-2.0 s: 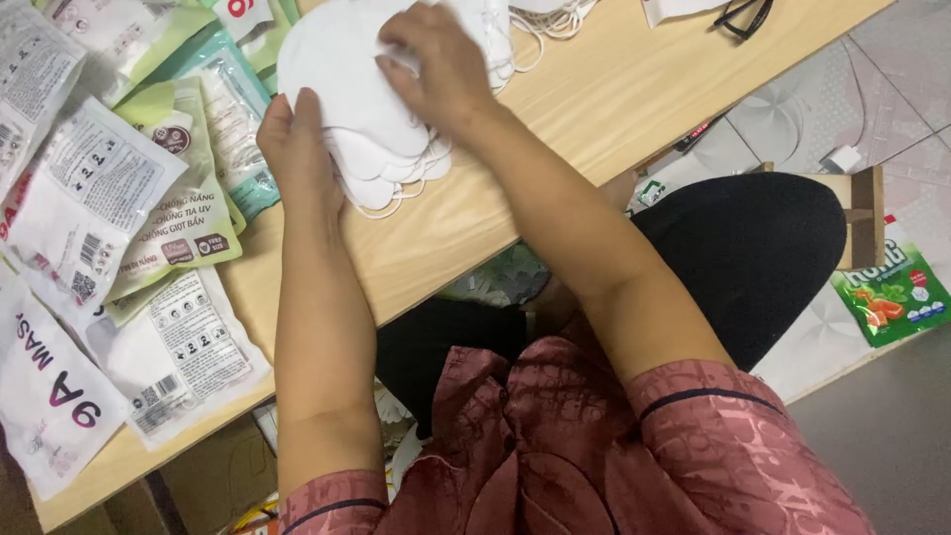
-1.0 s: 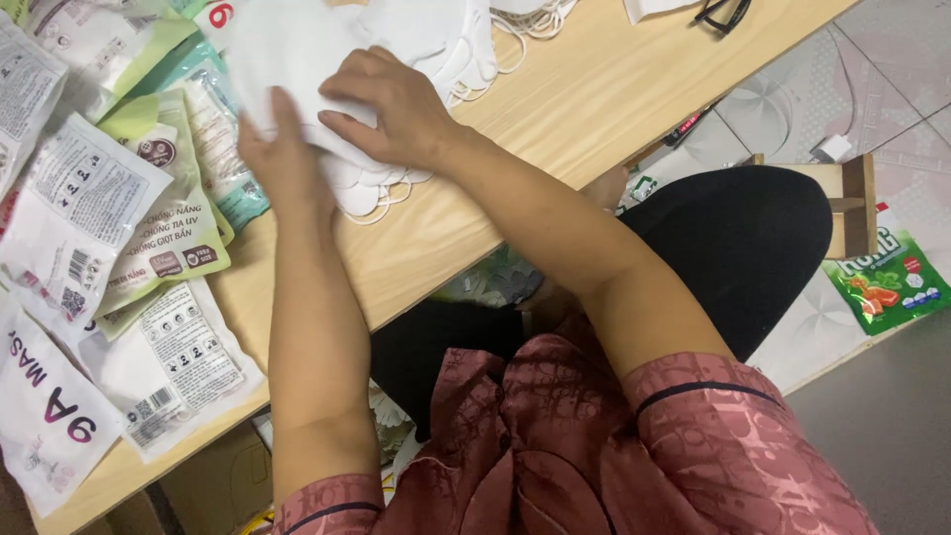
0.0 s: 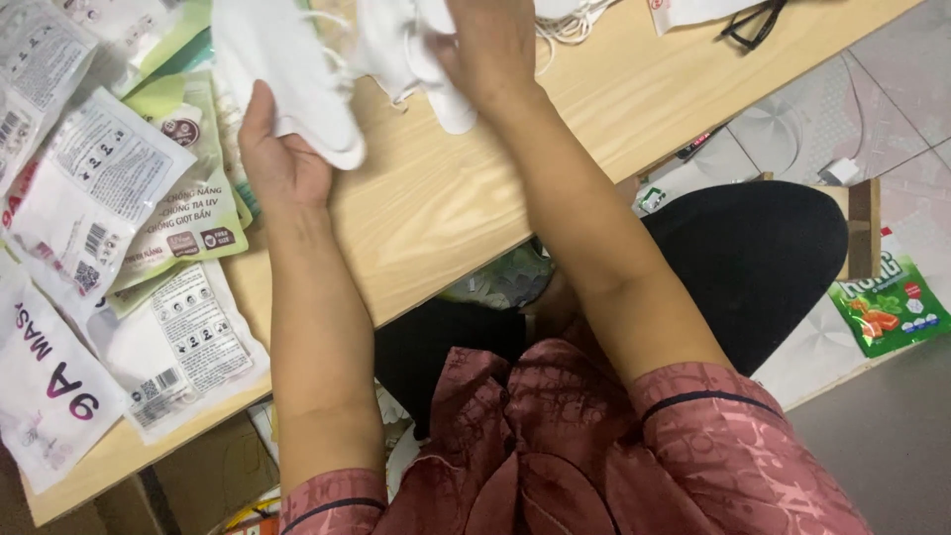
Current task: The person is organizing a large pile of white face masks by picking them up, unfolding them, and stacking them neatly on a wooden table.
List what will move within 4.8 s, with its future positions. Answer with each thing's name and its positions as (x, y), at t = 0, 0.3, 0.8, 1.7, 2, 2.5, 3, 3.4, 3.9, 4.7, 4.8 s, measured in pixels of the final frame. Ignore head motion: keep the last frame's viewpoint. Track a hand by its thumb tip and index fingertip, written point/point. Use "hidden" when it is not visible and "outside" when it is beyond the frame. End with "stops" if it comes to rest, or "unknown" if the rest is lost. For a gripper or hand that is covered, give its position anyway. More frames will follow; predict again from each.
stack of white face masks: (290, 77) (348, 99) (366, 131) (367, 140) (373, 137) (364, 124) (367, 140) (368, 154) (358, 129) stops
white face mask: (285, 71) (348, 92) (366, 131) hidden hidden hidden hidden hidden hidden hidden hidden
small bunch of white face masks: (416, 59) (437, 90) hidden hidden hidden hidden hidden hidden hidden hidden hidden
white face mask: hidden (424, 16) (360, 42) (364, 136) hidden hidden hidden hidden hidden hidden hidden
white face mask: hidden hidden hidden (390, 50) (373, 126) (364, 119) (367, 140) hidden hidden hidden hidden
white face mask: hidden hidden hidden hidden hidden (431, 17) (344, 50) (338, 85) (353, 105) stops
left hand: (257, 91)/(280, 68) (314, 104)/(305, 88) (291, 85)/(329, 92) (329, 97)/(324, 84) (269, 87)/(331, 74) (323, 116)/(324, 92) (289, 83)/(327, 86) (248, 93)/(321, 76) (310, 103)/(312, 96) (307, 116)/(260, 72) (304, 116)/(301, 95)
right hand: (434, 36)/outside (447, 48)/(450, 19) (405, 79)/(376, 56) outside (394, 61)/(392, 56) (459, 50)/(467, 25) (382, 82)/(372, 61) (374, 101)/(374, 85) (435, 70)/(443, 37) (429, 58)/(436, 51) (432, 47)/(439, 48)

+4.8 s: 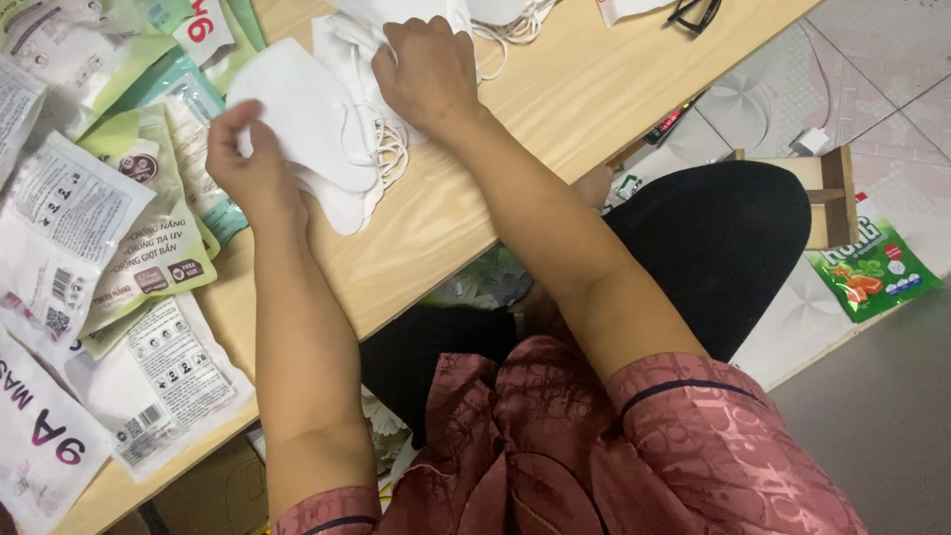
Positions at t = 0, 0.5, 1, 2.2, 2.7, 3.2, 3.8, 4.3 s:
stack of white face masks: (319, 134) (323, 137) (321, 163) (317, 150) (314, 142) (320, 159) (318, 160) (317, 179)
white face mask: (309, 111) (320, 122) (316, 148) hidden hidden hidden hidden hidden
white face mask: (383, 18) (374, 23) (293, 64) (291, 119) (310, 128) (318, 145) (316, 147) hidden
white face mask: hidden hidden hidden (396, 32) (367, 34) (295, 68) (288, 76) (280, 138)
left hand: (262, 133)/(257, 111) (269, 140)/(278, 119) (215, 105)/(270, 111) (263, 126)/(252, 110) (271, 135)/(267, 112) (248, 115)/(280, 122) (239, 117)/(280, 125) (232, 119)/(274, 133)
right hand: (386, 52)/(394, 52) (388, 74)/(383, 46) (338, 107)/(312, 88) (308, 126)/(294, 115) (399, 56)/(397, 49) (328, 84)/(325, 75) (325, 89)/(322, 80) (309, 144)/(303, 143)

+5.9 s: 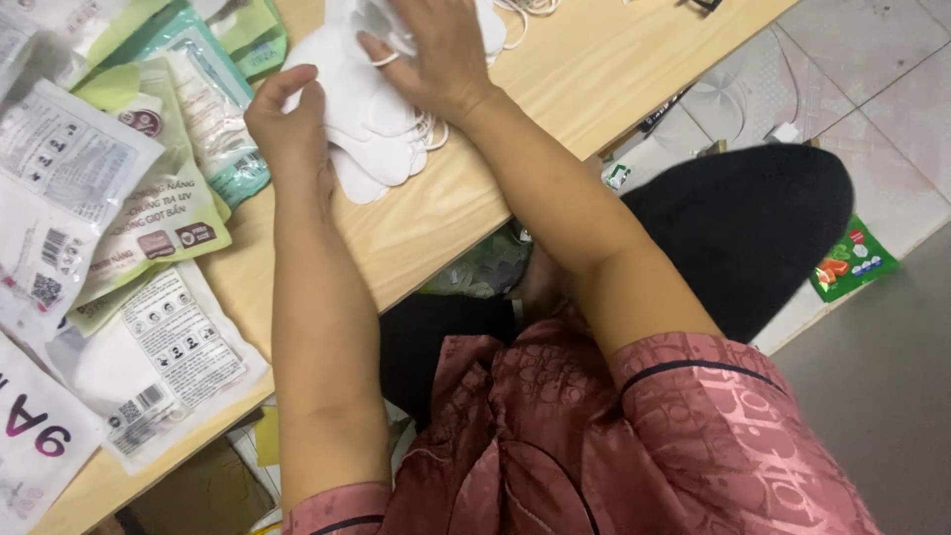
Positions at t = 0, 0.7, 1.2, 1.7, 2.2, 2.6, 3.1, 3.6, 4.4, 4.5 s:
stack of white face masks: (364, 116) (359, 166) (370, 138) (363, 109) (362, 114) (368, 116) (370, 114) (372, 114) (370, 125) (370, 125)
white face mask: hidden (315, 58) (340, 43) (374, 4) (341, 44) (350, 52) (350, 50) (348, 50) (350, 37) (349, 37)
left hand: (314, 90)/(315, 76) (241, 49)/(295, 46) (316, 89)/(316, 75) (309, 93)/(295, 65) (269, 48)/(311, 57) (320, 85)/(322, 76) (320, 87)/(321, 79) (322, 90)/(323, 81) (317, 96)/(318, 89) (315, 94)/(316, 87)

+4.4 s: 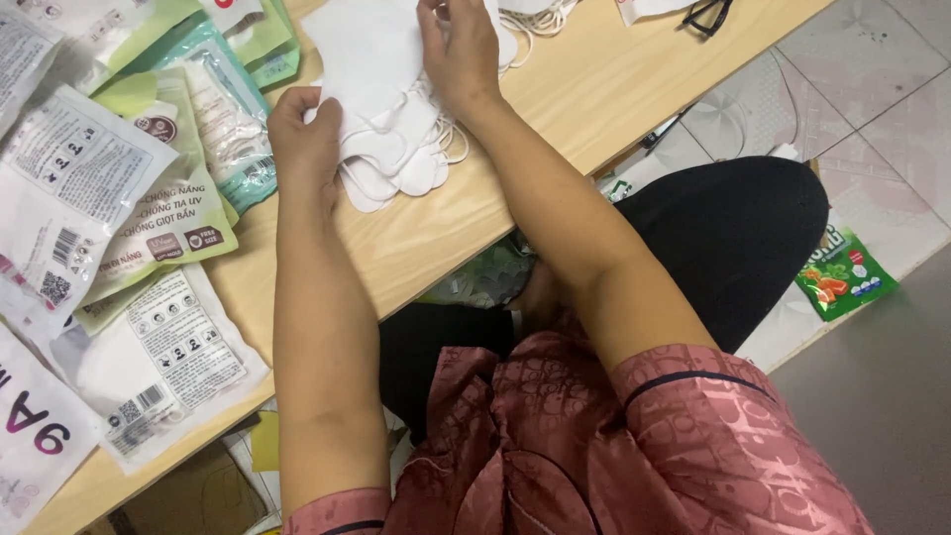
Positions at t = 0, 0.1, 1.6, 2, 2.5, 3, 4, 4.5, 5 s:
stack of white face masks: (380, 137) (380, 137) (310, 106) (349, 110) (324, 124) (345, 150) (346, 162) (348, 172) (335, 161)
white face mask: (364, 52) (363, 52) (309, 103) (348, 106) (324, 124) (345, 150) hidden hidden hidden
white face mask: hidden hidden outside outside outside outside (330, 148) (325, 155) hidden
white face mask: hidden hidden hidden hidden hidden hidden (442, 5) (414, 56) (335, 139)
left hand: (330, 108)/(331, 101) (328, 107)/(329, 99) (265, 77)/(241, 49) (304, 103)/(298, 69) (290, 141)/(263, 101) (274, 142)/(286, 136) (298, 175)/(290, 150) (291, 173)/(286, 155) (276, 168)/(262, 153)
right hand: (421, 15)/(428, 6) (418, 19)/outside (415, 81)/(415, 48) (460, 26)/(457, 23) (447, 61)/(437, 60) outside (455, 108)/(445, 50) outside (400, 153)/(404, 109)

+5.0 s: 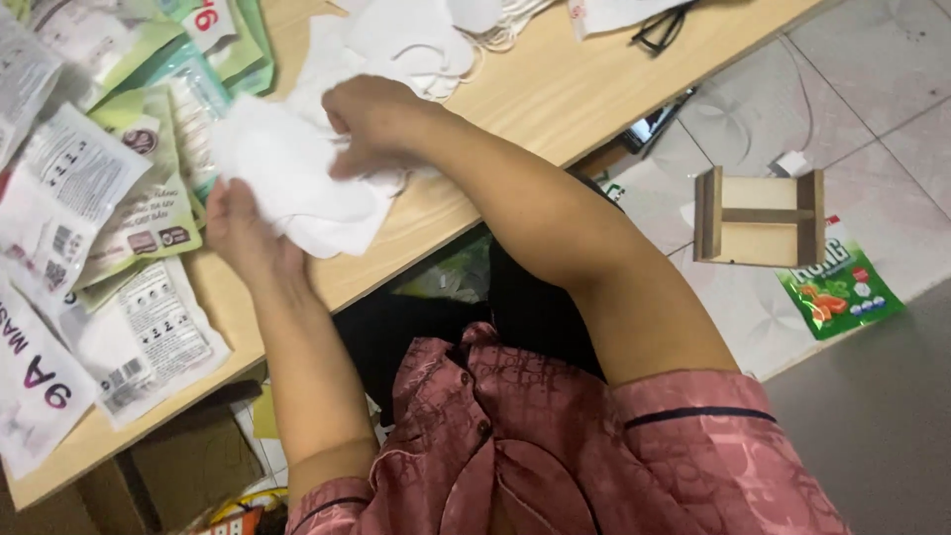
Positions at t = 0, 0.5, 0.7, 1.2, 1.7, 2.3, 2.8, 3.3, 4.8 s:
stack of white face masks: (294, 178) (255, 174) (256, 172) (297, 179) (292, 181) (287, 181) (282, 179) (256, 171) (243, 172)
white face mask: (290, 160) (248, 163) (251, 160) (293, 175) hidden hidden hidden hidden hidden
white face mask: hidden (336, 207) (366, 127) (317, 75) (284, 162) (272, 163) (269, 169) hidden hidden
white face mask: hidden hidden hidden hidden hidden (379, 82) (329, 56) (245, 163) (225, 169)
left hand: (238, 186)/(229, 172) (222, 199)/(216, 180) (214, 200)/(207, 182) (248, 188)/(248, 167) (264, 185)/(251, 168) (255, 192)/(247, 171) (238, 187)/(244, 171) (226, 189)/(210, 174) (213, 197)/(215, 173)
right hand: (348, 172)/(350, 134) (352, 150)/(349, 134) (354, 69)/(356, 58) outside/(314, 16) (288, 83)/(299, 97) (395, 105)/(401, 60) (346, 1)/(362, 14) (333, 114)/(342, 92) (355, 154)/(354, 114)

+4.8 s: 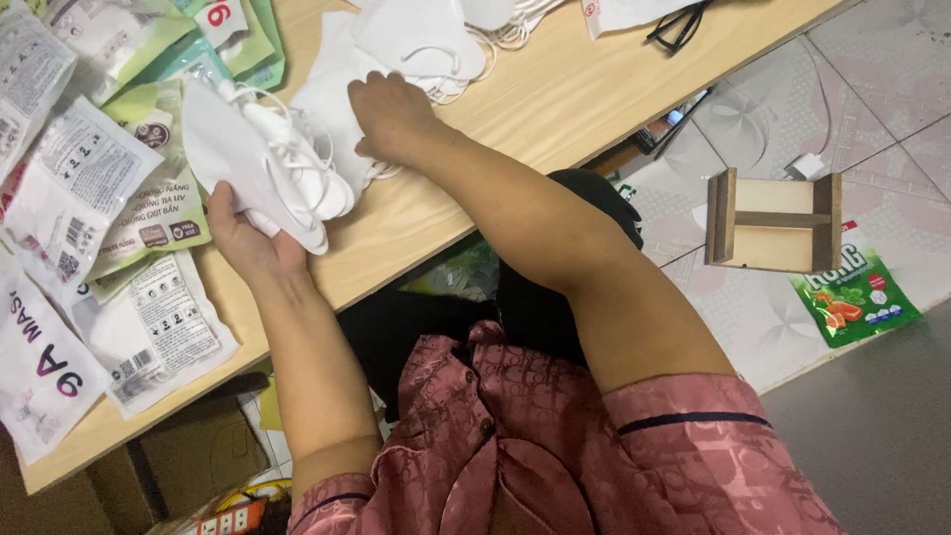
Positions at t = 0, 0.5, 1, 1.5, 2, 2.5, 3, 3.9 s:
stack of white face masks: (256, 163) (285, 167) (312, 172) (333, 198) (335, 201) (330, 180) (334, 183) (310, 162)
white face mask: (339, 111) (362, 91) (384, 41) (272, 115) (266, 122) (285, 131) (296, 146) hidden
white face mask: hidden hidden hidden hidden hidden (324, 63) (323, 83) (300, 137)
left hand: (226, 188)/(229, 164) (251, 182)/(213, 158) (263, 183)/(258, 166) (262, 166)/(276, 154) (266, 168)/(269, 155) (275, 170)/(267, 164) (291, 173)/(289, 164) (274, 183)/(269, 167)
right hand: (367, 147)/(367, 107) (389, 59)/(382, 51) (413, 5)/(408, 19) (323, 89)/(317, 82) (316, 98)/(309, 88) (334, 23)/(334, 34) (327, 33)/(325, 41) (423, 111)/(412, 61)

